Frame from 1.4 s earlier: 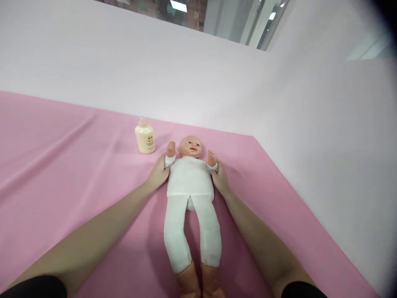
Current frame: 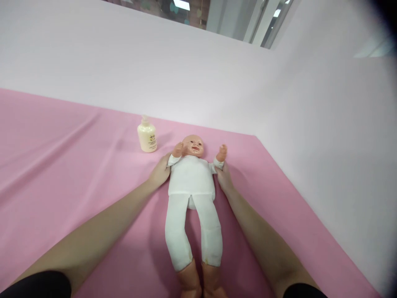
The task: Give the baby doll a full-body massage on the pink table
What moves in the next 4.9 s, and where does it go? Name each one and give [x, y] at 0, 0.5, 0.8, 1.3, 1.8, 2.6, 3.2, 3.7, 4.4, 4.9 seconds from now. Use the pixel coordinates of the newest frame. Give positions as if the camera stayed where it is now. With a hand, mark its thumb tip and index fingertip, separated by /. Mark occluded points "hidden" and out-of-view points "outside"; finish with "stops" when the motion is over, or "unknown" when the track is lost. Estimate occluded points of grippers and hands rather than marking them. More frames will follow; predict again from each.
left hand: [172, 164]/[176, 152] [168, 157]/[161, 152] [169, 160]/[164, 146] [171, 161]/[168, 149] [158, 152]/[150, 142] [165, 155]/[161, 144] [174, 162]/[174, 148] [174, 162]/[173, 149] [169, 158]/[166, 145] [173, 162]/[173, 149]
right hand: [215, 166]/[215, 158] [219, 162]/[232, 153] [217, 165]/[223, 153] [215, 166]/[220, 153] [224, 161]/[234, 151] [220, 162]/[225, 153] [212, 166]/[214, 153] [211, 166]/[213, 155] [215, 165]/[219, 153] [212, 168]/[212, 157]

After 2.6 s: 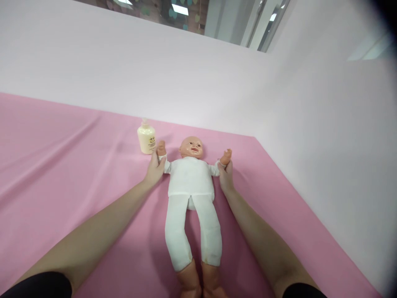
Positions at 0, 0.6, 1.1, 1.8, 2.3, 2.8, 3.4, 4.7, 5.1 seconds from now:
left hand: [165, 157]/[161, 146] [174, 164]/[174, 150] [174, 163]/[173, 151] [169, 160]/[166, 147] [173, 164]/[173, 151] [159, 153]/[154, 146] [175, 164]/[178, 153] [170, 160]/[172, 150] [173, 162]/[173, 152]
right hand: [220, 163]/[225, 154] [211, 167]/[214, 155] [211, 168]/[213, 156] [215, 166]/[219, 154] [212, 169]/[212, 158] [227, 161]/[232, 153] [208, 170]/[210, 156] [211, 169]/[212, 155] [213, 168]/[214, 154]

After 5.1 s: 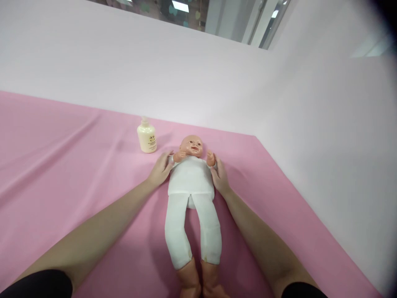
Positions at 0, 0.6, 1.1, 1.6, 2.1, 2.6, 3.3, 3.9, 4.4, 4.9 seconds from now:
left hand: [173, 160]/[173, 151] [167, 156]/[163, 144] [174, 165]/[180, 153] [167, 157]/[154, 143] [171, 166]/[177, 152] [170, 161]/[163, 143] [172, 163]/[172, 148] [172, 165]/[175, 150] [166, 158]/[155, 141] [168, 164]/[177, 152]
right hand: [213, 166]/[214, 153] [222, 161]/[225, 150] [211, 168]/[208, 156] [224, 160]/[232, 152] [210, 169]/[208, 156] [218, 164]/[229, 150] [211, 168]/[211, 154] [211, 169]/[209, 155] [221, 163]/[231, 150] [213, 170]/[209, 156]

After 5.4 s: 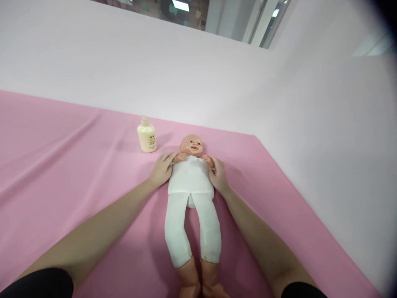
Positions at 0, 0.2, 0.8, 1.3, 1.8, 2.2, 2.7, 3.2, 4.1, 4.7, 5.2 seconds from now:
left hand: [169, 165]/[178, 152] [166, 161]/[163, 143] [168, 164]/[175, 151] [167, 162]/[167, 146] [165, 156]/[156, 141] [173, 163]/[178, 152] [169, 158]/[164, 143] [169, 157]/[164, 143] unknown
right hand: [212, 170]/[209, 156] [217, 165]/[223, 151] [213, 169]/[207, 157] [214, 167]/[217, 152] [215, 164]/[221, 151] [210, 168]/[207, 157] [213, 164]/[218, 152] [216, 161]/[223, 148] [219, 161]/[229, 149] [209, 168]/[207, 156] [220, 162]/[230, 150]

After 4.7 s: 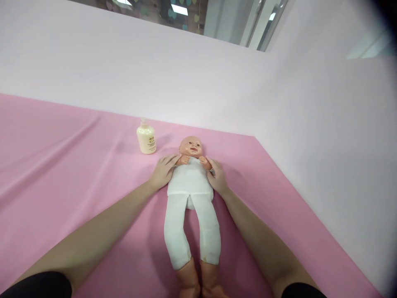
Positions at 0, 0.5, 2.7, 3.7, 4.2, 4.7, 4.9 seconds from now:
left hand: [173, 166]/[180, 156] [164, 158]/[156, 143] [167, 160]/[162, 144] [167, 159]/[159, 143] [175, 166]/[177, 153] [165, 158]/[161, 146] [173, 163]/[173, 151]
right hand: [209, 169]/[207, 157] [220, 164]/[229, 151] [218, 163]/[225, 152] [218, 163]/[226, 152] [209, 168]/[209, 156] [218, 163]/[222, 157] [211, 167]/[213, 156]

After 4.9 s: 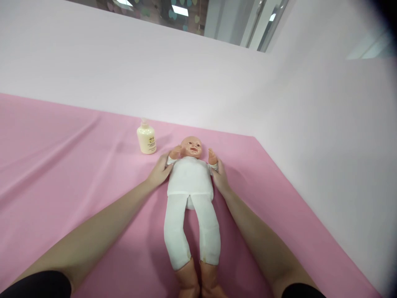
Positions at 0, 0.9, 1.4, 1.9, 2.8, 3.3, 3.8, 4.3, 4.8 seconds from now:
left hand: [173, 163]/[173, 151] [168, 161]/[167, 151] [173, 163]/[172, 151] [170, 161]/[168, 151] [170, 161]/[168, 150] [170, 162]/[169, 154] [175, 166]/[164, 146] [178, 170]/[178, 162] [171, 164]/[169, 152]
right hand: [212, 167]/[213, 156] [214, 167]/[218, 156] [212, 169]/[214, 156] [214, 168]/[217, 157] [215, 165]/[215, 156] [211, 167]/[210, 159] [213, 166]/[231, 154] [209, 170]/[215, 156] [212, 167]/[215, 155]

